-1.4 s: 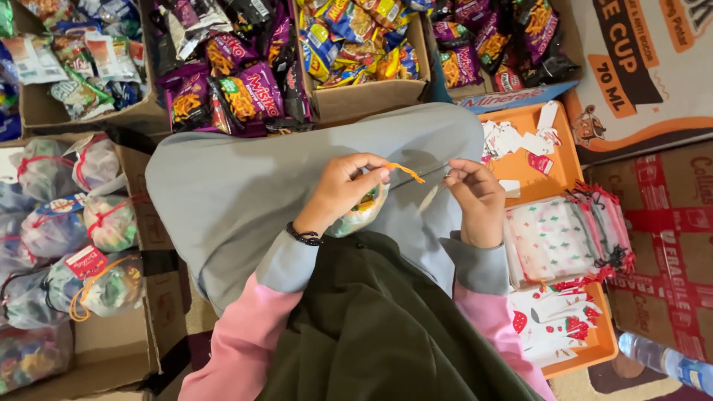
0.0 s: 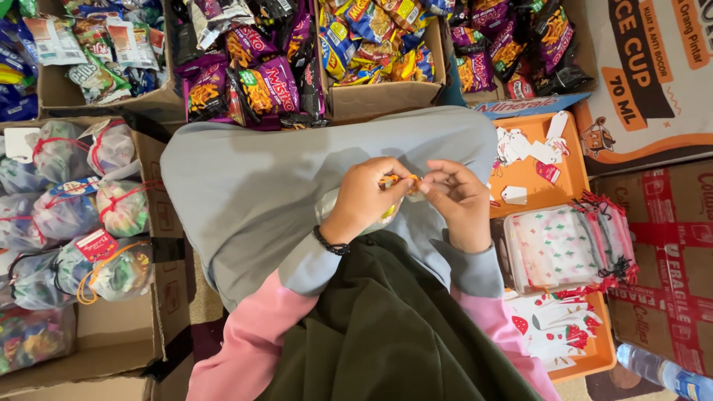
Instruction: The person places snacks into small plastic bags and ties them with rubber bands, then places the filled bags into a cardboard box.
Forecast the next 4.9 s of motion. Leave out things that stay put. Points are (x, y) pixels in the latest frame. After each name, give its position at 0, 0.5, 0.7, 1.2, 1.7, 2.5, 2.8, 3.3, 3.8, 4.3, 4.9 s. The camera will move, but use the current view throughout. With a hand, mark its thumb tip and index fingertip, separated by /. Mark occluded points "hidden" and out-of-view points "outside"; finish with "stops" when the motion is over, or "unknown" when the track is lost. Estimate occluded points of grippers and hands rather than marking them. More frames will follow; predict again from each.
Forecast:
snack-filled mesh bag with orange drawstring: (359, 207) (362, 210) (360, 210) (363, 207) (364, 205) (371, 188) (380, 176) (379, 201) (392, 218) (389, 196) (380, 207)
small white gift tag: (416, 194) (414, 198) (411, 199) (404, 201) (401, 194) (417, 189) (416, 197) (413, 215) (416, 223) (422, 203) (419, 204)
left hand: (410, 183)/(411, 177) (417, 176)/(425, 169) (410, 183)/(415, 177) (407, 180)/(407, 175) (404, 177)/(403, 169) (306, 115)/(322, 113) (248, 110)/(265, 104) (362, 138)/(362, 78) (435, 168)/(469, 125) (403, 154)/(412, 149) (402, 148)/(413, 135)
right hand: (419, 187)/(429, 163) (429, 187)/(433, 163) (431, 190)/(434, 166) (447, 172)/(461, 142) (427, 180)/(420, 155) (478, 150)/(468, 149) (525, 141)/(515, 142) (469, 134)/(481, 130) (413, 157)/(414, 147) (420, 161)/(420, 152) (477, 152)/(461, 141)

